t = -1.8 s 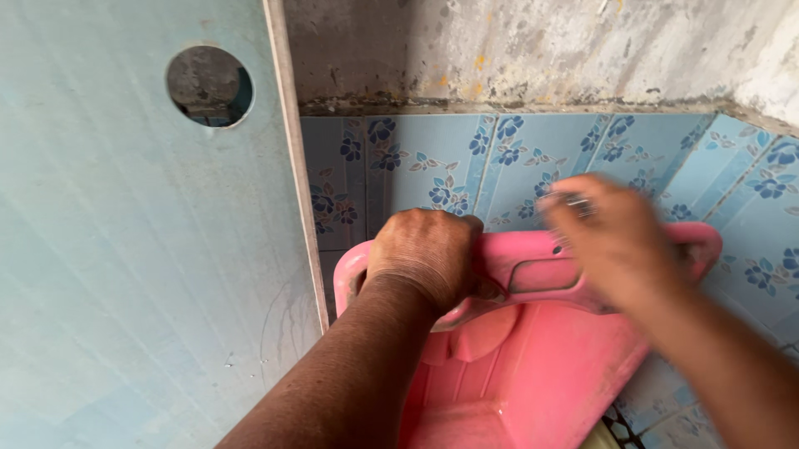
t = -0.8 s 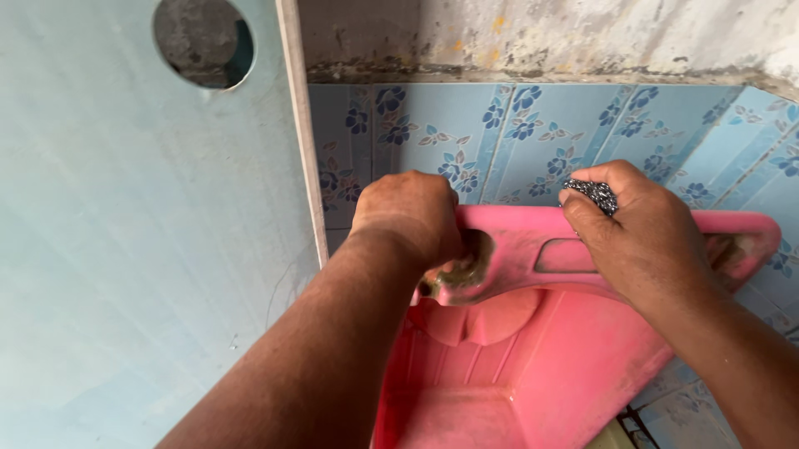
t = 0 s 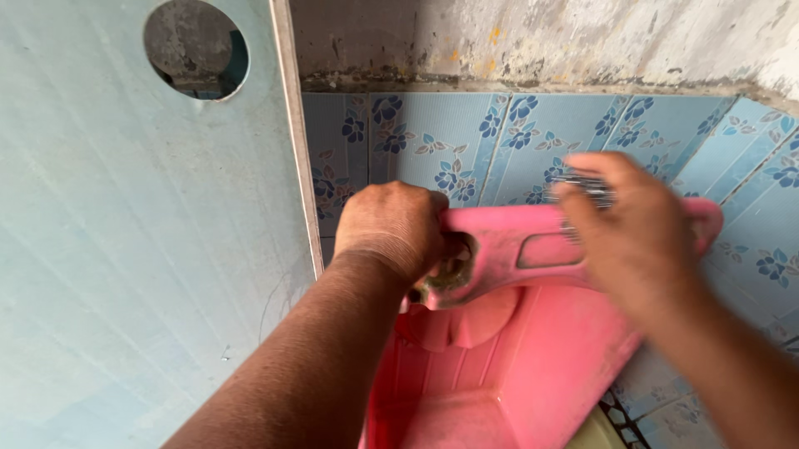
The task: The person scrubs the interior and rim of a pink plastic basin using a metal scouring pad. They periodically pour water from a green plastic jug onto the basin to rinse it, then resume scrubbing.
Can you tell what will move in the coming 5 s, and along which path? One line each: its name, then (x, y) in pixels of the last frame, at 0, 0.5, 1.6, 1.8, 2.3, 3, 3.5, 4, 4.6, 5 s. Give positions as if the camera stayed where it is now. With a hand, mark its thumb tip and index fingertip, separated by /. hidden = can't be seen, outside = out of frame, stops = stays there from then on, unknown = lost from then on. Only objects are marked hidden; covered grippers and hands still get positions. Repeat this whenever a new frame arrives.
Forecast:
pink plastic basin: (514, 324) (515, 321) (534, 333) (535, 337) (522, 330) (537, 337) stops
metal scouring pad: (583, 195) (625, 212) (570, 208) (563, 213) (615, 199) (615, 214) (605, 203) (669, 199) (640, 212) (544, 215)
left hand: (452, 246)/(435, 229) (465, 242)/(440, 223) (512, 260)/(443, 237) (512, 257)/(446, 236) (505, 264)/(452, 236) (546, 282)/(479, 249) (533, 275)/(468, 248) (527, 283)/(475, 253) (529, 288)/(475, 252) (510, 263)/(471, 243)
right hand: (560, 193)/(571, 171) (593, 211)/(604, 187) (549, 208)/(551, 201) (539, 210)/(549, 189) (595, 202)/(589, 202) (590, 212)/(598, 206) (571, 212)/(600, 193) (619, 192)/(627, 188) (619, 199)/(621, 202) (520, 217)/(537, 180)

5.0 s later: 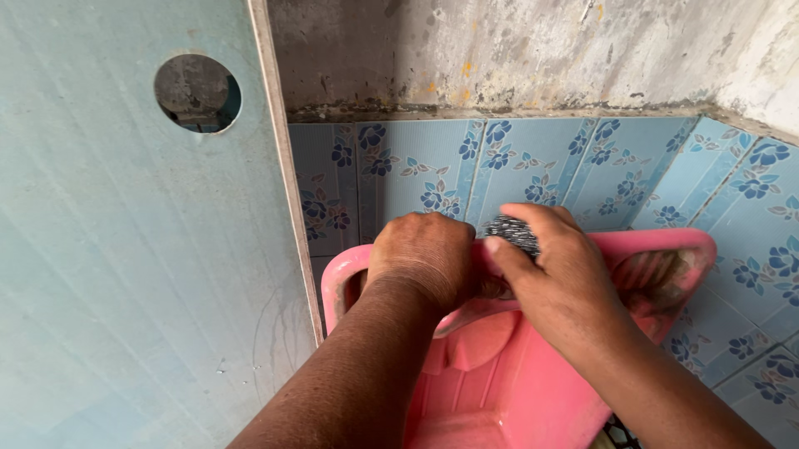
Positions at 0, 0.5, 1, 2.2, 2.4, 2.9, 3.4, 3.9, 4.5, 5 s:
metal scouring pad: (513, 234) (640, 219) (563, 225) (583, 218) (502, 250) (629, 227) (561, 239) (509, 237) (629, 226) (515, 254)
left hand: (486, 280)/(450, 264) (503, 301)/(450, 271) (491, 299)/(441, 268) (503, 302)/(452, 268) (492, 290)/(454, 270) (502, 306)/(451, 272) (504, 304)/(449, 272) (491, 291)/(449, 271) (502, 304)/(448, 270) (491, 289)/(446, 273)
right hand: (490, 237)/(505, 204) (605, 223)/(626, 208) (541, 231)/(560, 204) (559, 230)/(579, 200) (486, 258)/(493, 219) (604, 232)/(619, 212) (539, 243)/(552, 213) (491, 244)/(505, 207) (599, 231)/(618, 209) (494, 260)/(505, 223)

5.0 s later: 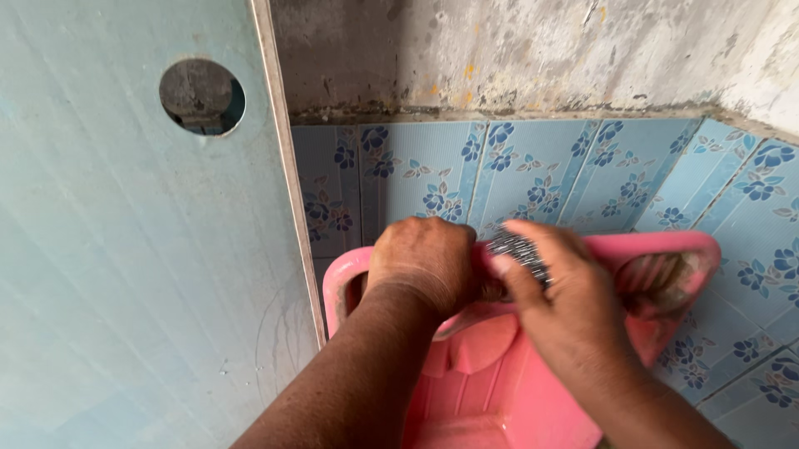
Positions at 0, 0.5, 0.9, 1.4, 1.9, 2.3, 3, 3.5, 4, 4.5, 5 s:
pink plastic basin: (509, 349) (508, 348) (510, 347) (511, 349) (557, 348) (549, 345) (536, 345) (538, 347) (541, 348) (530, 349) (540, 350)
metal scouring pad: (519, 253) (657, 228) (583, 234) (639, 232) (752, 251) (688, 229) (666, 227) (725, 248) (649, 233) (710, 231) (705, 231)
left hand: (495, 288)/(451, 272) (510, 304)/(458, 269) (503, 298)/(447, 267) (584, 282)/(528, 251) (608, 299)/(563, 265) (618, 324)/(560, 272) (592, 288)/(551, 260) (600, 297)/(559, 264) (601, 290)/(563, 260) (591, 294)/(549, 257) (610, 309)/(560, 269)
right hand: (499, 260)/(510, 222) (627, 230)/(639, 215) (562, 238)/(573, 215) (611, 234)/(612, 223) (728, 246)/(735, 245) (669, 234)/(679, 215) (649, 232)/(658, 211) (710, 237)/(714, 235) (629, 234)/(642, 208) (689, 228)/(699, 209) (685, 233)/(690, 221)

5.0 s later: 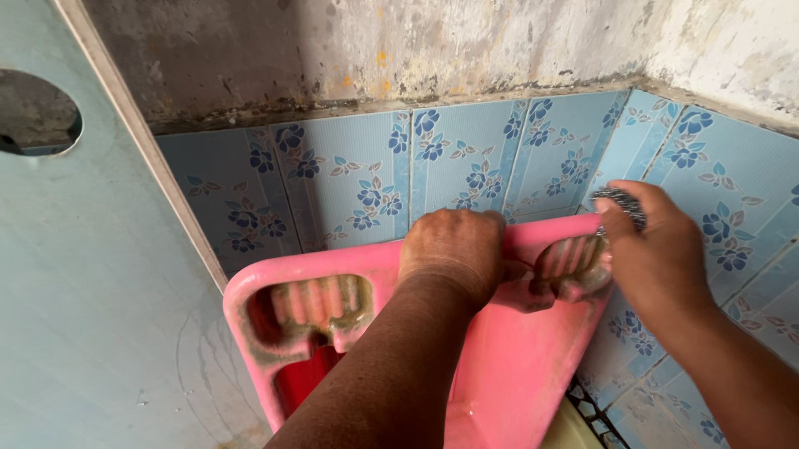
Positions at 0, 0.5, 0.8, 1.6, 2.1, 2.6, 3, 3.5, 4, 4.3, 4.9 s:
pink plastic basin: (467, 347) (463, 345) (463, 347) (472, 345) (473, 344) (489, 342) (474, 341) (461, 346) (464, 350) (463, 351) (470, 348)
metal scouring pad: (621, 207) (528, 228) (608, 211) (626, 207) (547, 227) (630, 207) (567, 224) (535, 214) (587, 212) (552, 215) (619, 201)
left hand: (530, 297)/(483, 261) (508, 263)/(481, 245) (527, 294)/(481, 255) (530, 298)/(487, 259) (519, 264)/(493, 244) (533, 275)/(499, 247) (522, 278)/(488, 250) (502, 273)/(470, 246) (509, 278)/(478, 247) (488, 264)/(472, 248) (507, 276)/(479, 252)
right hand: (601, 212)/(608, 198) (512, 231)/(516, 202) (590, 211)/(602, 189) (609, 209)/(617, 200) (537, 229)/(545, 200) (606, 211)/(618, 190) (550, 230)/(554, 201) (522, 226)/(529, 194) (565, 211)/(578, 187) (536, 233)/(547, 205) (600, 202)/(616, 186)

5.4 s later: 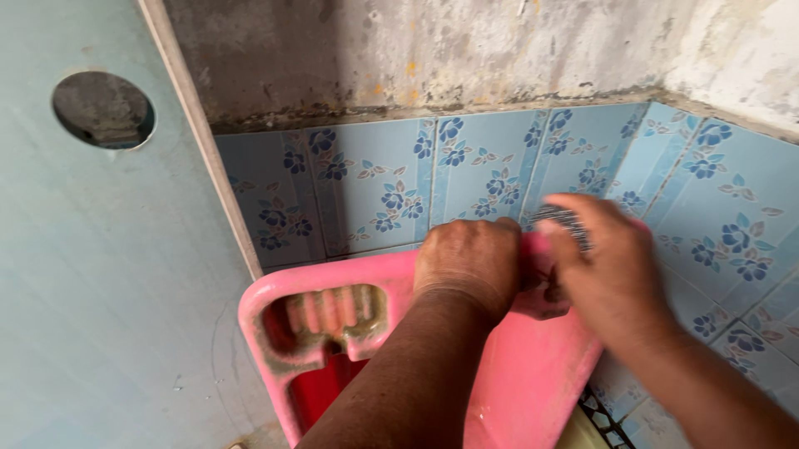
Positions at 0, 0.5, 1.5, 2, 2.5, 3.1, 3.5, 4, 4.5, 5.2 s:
pink plastic basin: (489, 349) (484, 349) (459, 351) (466, 351) (448, 353) (453, 352) (470, 352) (467, 348) (465, 347) (461, 352)
metal scouring pad: (561, 224) (545, 221) (561, 223) (450, 236) (493, 221) (527, 216) (511, 232) (467, 251) (512, 246) (504, 245)
left hand: (513, 266)/(497, 247) (502, 271)/(483, 234) (405, 314)/(386, 282) (422, 301)/(400, 280) (409, 294)/(386, 273) (414, 311)/(385, 285) (432, 306)/(408, 279) (439, 310)/(391, 286) (443, 312)/(391, 285) (441, 318)/(392, 290)
right hand: (544, 227)/(551, 200) (531, 224)/(529, 210) (546, 226)/(543, 218) (435, 232)/(444, 209) (463, 214)/(470, 207) (501, 223)/(514, 208) (488, 232)/(496, 220) (459, 235)/(462, 214) (493, 241)/(502, 217) (480, 242)/(489, 223)

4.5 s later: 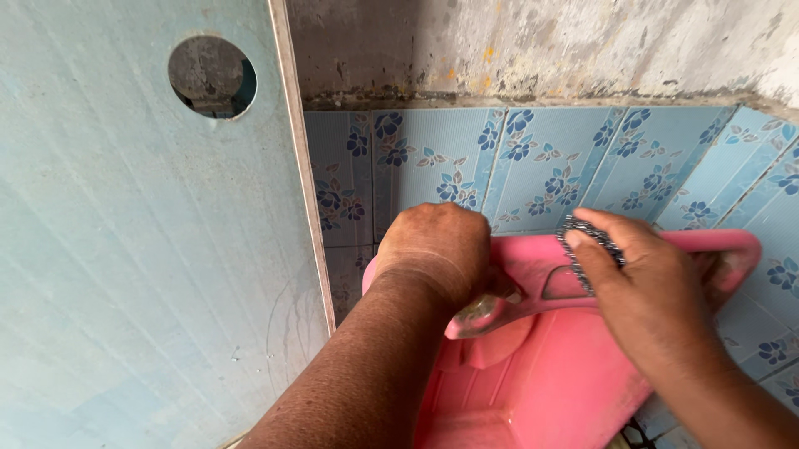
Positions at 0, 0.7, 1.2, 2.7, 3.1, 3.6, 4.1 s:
pink plastic basin: (537, 344) (532, 348) (529, 347) (526, 349) (519, 349) stops
metal scouring pad: (593, 246) (584, 244) (520, 259) (540, 238) (558, 231) (529, 243) (526, 235)
left hand: (517, 305)/(459, 272) (513, 312)/(460, 278) (486, 289)/(450, 272) (504, 309)/(451, 277) (502, 310)/(448, 279) (497, 306)/(446, 274) (493, 307)/(439, 277)
right hand: (574, 239)/(583, 215) (559, 238)/(566, 219) (499, 266)/(509, 213) (511, 266)/(536, 204) (527, 256)/(551, 205) (503, 265)/(517, 218) (516, 248)/(525, 211)

